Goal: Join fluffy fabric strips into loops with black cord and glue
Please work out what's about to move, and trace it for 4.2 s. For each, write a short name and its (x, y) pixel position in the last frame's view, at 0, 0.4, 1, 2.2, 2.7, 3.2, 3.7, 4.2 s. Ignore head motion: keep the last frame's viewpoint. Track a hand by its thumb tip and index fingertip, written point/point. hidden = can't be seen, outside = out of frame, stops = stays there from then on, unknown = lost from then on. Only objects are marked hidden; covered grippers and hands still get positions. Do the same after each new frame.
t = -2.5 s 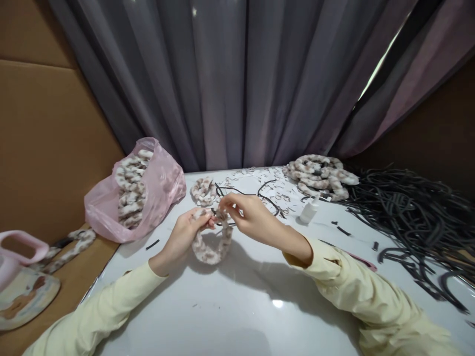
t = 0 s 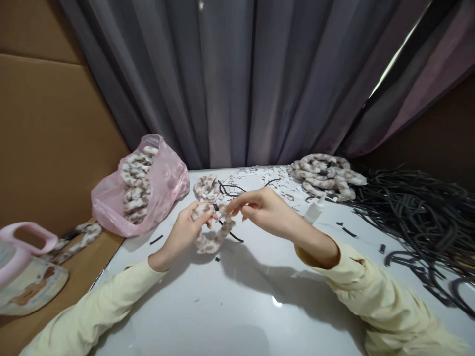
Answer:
fluffy white and brown fabric strip: (212, 237) (207, 237) (214, 222) (209, 234) (204, 227) (210, 221) (218, 242) (219, 237)
black cord: (231, 231) (223, 227) (222, 213) (210, 212) (214, 210) (224, 229) (224, 221) (226, 222)
left hand: (215, 210)/(215, 214) (213, 207)/(210, 218) (211, 221)/(216, 214) (210, 206)/(210, 205) (211, 209)/(210, 212) (211, 217)/(210, 209) (221, 221)/(221, 220) (221, 224)/(223, 218)
right hand: (244, 210)/(224, 211) (214, 224)/(204, 223) (234, 221)/(229, 227) (227, 204)/(218, 205) (210, 227)/(205, 225) (221, 224)/(221, 236) (238, 216)/(230, 224) (228, 218)/(221, 229)

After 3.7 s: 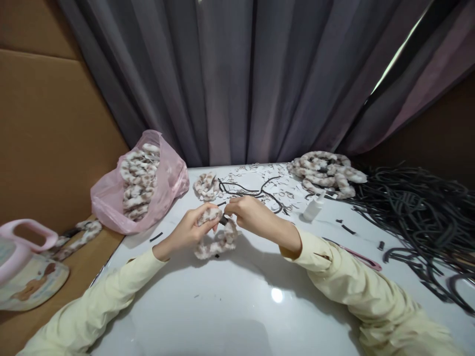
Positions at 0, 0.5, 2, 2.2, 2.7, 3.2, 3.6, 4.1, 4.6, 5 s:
fluffy white and brown fabric strip: (217, 239) (218, 234) (211, 211) (213, 222) (216, 237) (224, 236) (214, 216) (222, 222) (226, 231) (226, 227)
black cord: (223, 219) (225, 220) (216, 211) (215, 219) (219, 220) (227, 229) (233, 208) (221, 207) (229, 224) (230, 225)
left hand: (220, 218)/(220, 217) (220, 221)/(222, 215) (201, 217)/(212, 204) (203, 222)/(215, 212) (206, 224)/(216, 218) (208, 229)/(226, 228) (218, 217)/(220, 209) (217, 213)/(210, 226) (217, 231)/(213, 242) (215, 228)/(214, 238)
right hand: (237, 213)/(229, 221) (227, 215)/(220, 226) (219, 217)/(221, 227) (225, 226)/(220, 231) (230, 216)/(224, 222) (226, 224)/(232, 229) (226, 213)/(229, 219) (231, 211)/(230, 217) (228, 218)/(232, 221) (225, 217)/(230, 219)

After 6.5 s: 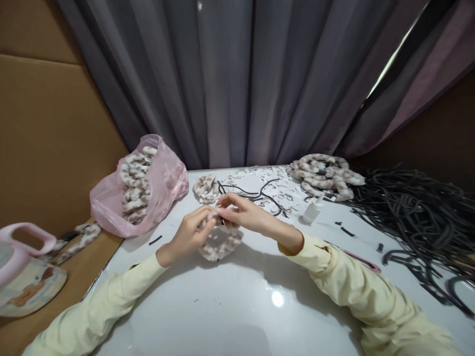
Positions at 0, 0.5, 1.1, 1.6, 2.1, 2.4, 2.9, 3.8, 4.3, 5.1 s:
fluffy white and brown fabric strip: (220, 243) (216, 240) (214, 244) (215, 246) (217, 250) (217, 249) (217, 250) (215, 246) (215, 253) (224, 249)
left hand: (216, 217)/(219, 222) (216, 218)/(220, 224) (221, 221)/(224, 222) (215, 223)/(217, 229) (217, 224)/(217, 231) (216, 220)/(214, 228) (215, 222)/(213, 232) (218, 217)/(213, 225) (218, 220)/(213, 229) (217, 231)/(222, 232)
right hand: (217, 209)/(219, 208) (233, 225)/(220, 224) (232, 227)/(218, 223) (229, 225)/(215, 221) (235, 229)/(218, 224) (230, 224)/(214, 216) (230, 226)/(216, 224) (219, 224)/(219, 222) (234, 232)/(225, 233) (221, 224)/(220, 223)

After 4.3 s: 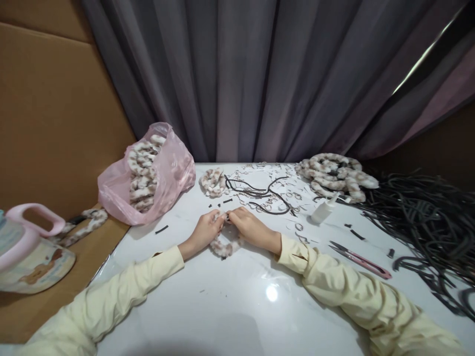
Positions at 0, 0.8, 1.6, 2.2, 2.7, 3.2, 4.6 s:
fluffy white and brown fabric strip: (222, 246) (232, 244) (229, 216) (218, 231) (228, 215) (226, 223) (206, 232)
black cord: (227, 218) (230, 217) (236, 211) (234, 219) (233, 214) (235, 214) (230, 215)
left hand: (227, 214)/(221, 223) (225, 225)/(230, 226) (219, 226)/(235, 219) (235, 214)/(240, 225) (234, 218)/(234, 213) (234, 218)/(238, 216) (226, 216)/(226, 232)
right hand: (242, 227)/(233, 228) (229, 218)/(228, 217) (237, 215)/(233, 213) (238, 222)/(231, 206) (241, 219)/(230, 210) (244, 214)/(234, 212) (239, 214)/(239, 222)

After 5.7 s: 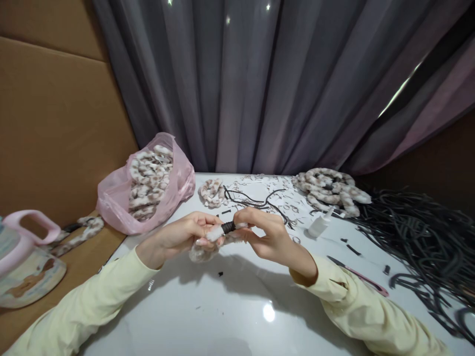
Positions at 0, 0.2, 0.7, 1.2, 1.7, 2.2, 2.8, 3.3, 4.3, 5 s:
fluffy white and brown fabric strip: (209, 245) (216, 241) (241, 246) (241, 246) (237, 244) (240, 247) (238, 243) (237, 246) (233, 244) (233, 246)
black cord: (228, 227) (234, 227) (254, 245) (254, 248) (248, 249) (249, 250) (249, 245) (251, 255) (253, 272) (257, 273)
left hand: (221, 238)/(223, 240) (230, 228)/(233, 235) (242, 248)/(240, 252) (243, 251)/(230, 259) (243, 247)/(237, 258) (244, 253)/(243, 262) (242, 245)/(241, 254) (248, 249)/(242, 257) (242, 250)/(237, 257) (242, 264)/(241, 267)
right hand: (239, 228)/(235, 227) (243, 229)/(236, 223) (256, 249)/(248, 235) (260, 254)/(249, 247) (257, 255)/(246, 245) (253, 255)/(248, 255) (255, 257)/(251, 250) (256, 259)/(253, 262) (257, 261)/(245, 253) (254, 262)/(247, 264)

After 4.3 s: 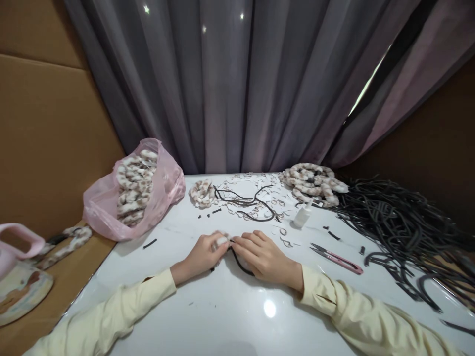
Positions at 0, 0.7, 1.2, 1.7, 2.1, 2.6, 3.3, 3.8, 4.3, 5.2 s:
fluffy white and brown fabric strip: (222, 239) (222, 242) (223, 240) (222, 240) (220, 242) (221, 241) (223, 240) (233, 238) (231, 238) (238, 245)
black cord: (240, 263) (246, 265) (249, 270) (243, 260) (236, 251) (238, 250) (247, 251) (272, 250) (273, 264) (297, 251)
left hand: (230, 244)/(226, 252) (231, 257)/(231, 261) (232, 256)/(240, 249) (231, 262)/(240, 255) (232, 267)/(240, 265) (230, 265)/(240, 262) (228, 256)/(238, 247) (226, 246)/(232, 240) (228, 246)/(231, 236) (248, 218)/(244, 226)
right hand: (244, 253)/(233, 247) (242, 255)/(236, 257) (239, 262)/(240, 261) (244, 254)/(238, 248) (243, 257)/(235, 247) (245, 255)/(241, 248) (251, 240)/(248, 224) (254, 230)/(248, 225) (278, 270)/(274, 255) (266, 214)/(262, 218)

